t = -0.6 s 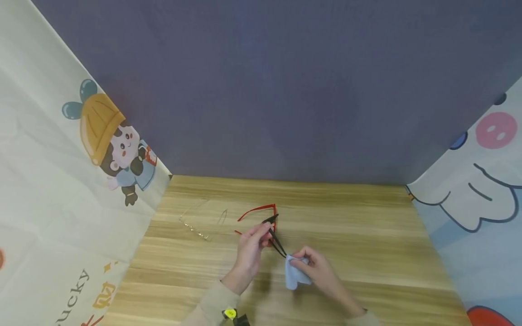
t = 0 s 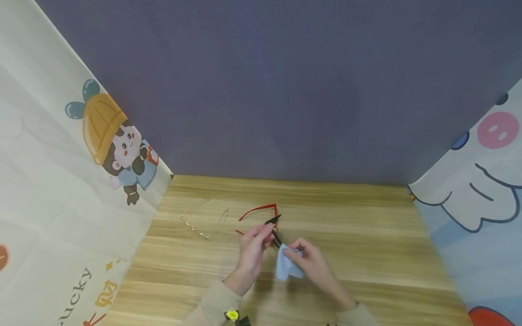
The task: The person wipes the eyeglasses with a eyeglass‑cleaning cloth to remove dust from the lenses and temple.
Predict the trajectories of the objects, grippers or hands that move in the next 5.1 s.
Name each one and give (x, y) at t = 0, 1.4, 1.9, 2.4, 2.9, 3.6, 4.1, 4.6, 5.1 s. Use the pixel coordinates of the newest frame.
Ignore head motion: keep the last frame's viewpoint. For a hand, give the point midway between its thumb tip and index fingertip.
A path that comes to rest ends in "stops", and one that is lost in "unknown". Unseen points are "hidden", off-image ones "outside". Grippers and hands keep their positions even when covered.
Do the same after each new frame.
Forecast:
black sunglasses: (276, 235) (275, 238) (279, 238) (283, 243) (283, 250) (284, 248) (283, 243) (284, 246) (289, 251)
light blue cleaning cloth: (287, 263) (285, 266) (284, 260) (298, 248) (293, 251) (291, 254) (295, 256) (289, 259) (290, 257)
left hand: (274, 229) (273, 232) (279, 236) (280, 233) (280, 235) (277, 232) (273, 228) (279, 231) (284, 235)
right hand: (289, 254) (286, 257) (287, 252) (301, 238) (294, 251) (292, 258) (294, 257) (290, 258) (288, 257)

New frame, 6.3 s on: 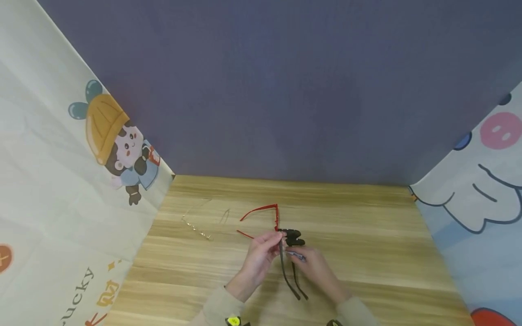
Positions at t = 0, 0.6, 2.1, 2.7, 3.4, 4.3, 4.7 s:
black sunglasses: (290, 254) (285, 249) (287, 253) (286, 247) (289, 245) (294, 245) (287, 238)
light blue cleaning cloth: (296, 255) (293, 272) (293, 257) (294, 254) (297, 250) (307, 248) (303, 265)
left hand: (286, 237) (281, 234) (280, 236) (276, 233) (277, 234) (280, 236) (274, 230)
right hand: (290, 257) (286, 275) (287, 260) (295, 250) (302, 247) (312, 241) (306, 255)

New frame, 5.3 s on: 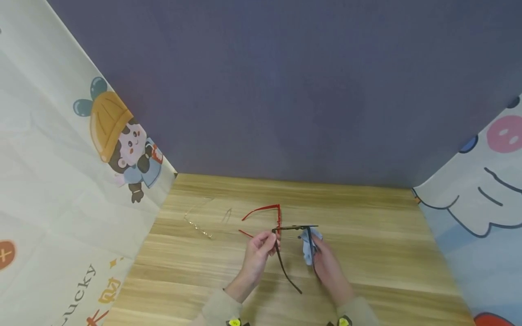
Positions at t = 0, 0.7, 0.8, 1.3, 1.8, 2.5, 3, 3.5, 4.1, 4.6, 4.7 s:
black sunglasses: (295, 246) (290, 243) (292, 244) (294, 244) (290, 240) (302, 254) (310, 251) (313, 235) (313, 235) (325, 239) (324, 238)
light blue cleaning cloth: (309, 244) (307, 259) (308, 256) (310, 246) (308, 260) (321, 246) (333, 253) (339, 255) (346, 258) (353, 260) (353, 261)
left hand: (280, 238) (276, 235) (277, 237) (279, 237) (275, 234) (290, 249) (302, 253) (313, 256) (313, 261) (323, 261) (322, 260)
right hand: (314, 237) (311, 252) (312, 248) (317, 241) (314, 254) (327, 243) (339, 248) (344, 251) (352, 254) (358, 256) (359, 256)

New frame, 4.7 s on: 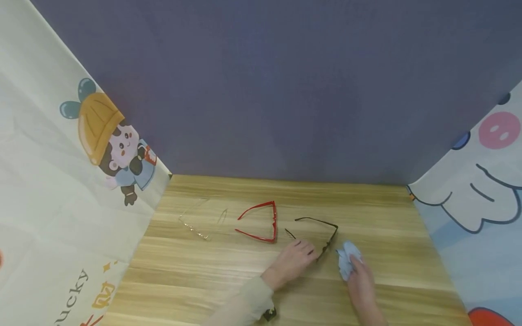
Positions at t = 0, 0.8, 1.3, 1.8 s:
black sunglasses: (320, 237) (312, 229) (310, 225) (312, 224)
left hand: (317, 259) (308, 253) (303, 251) (300, 256)

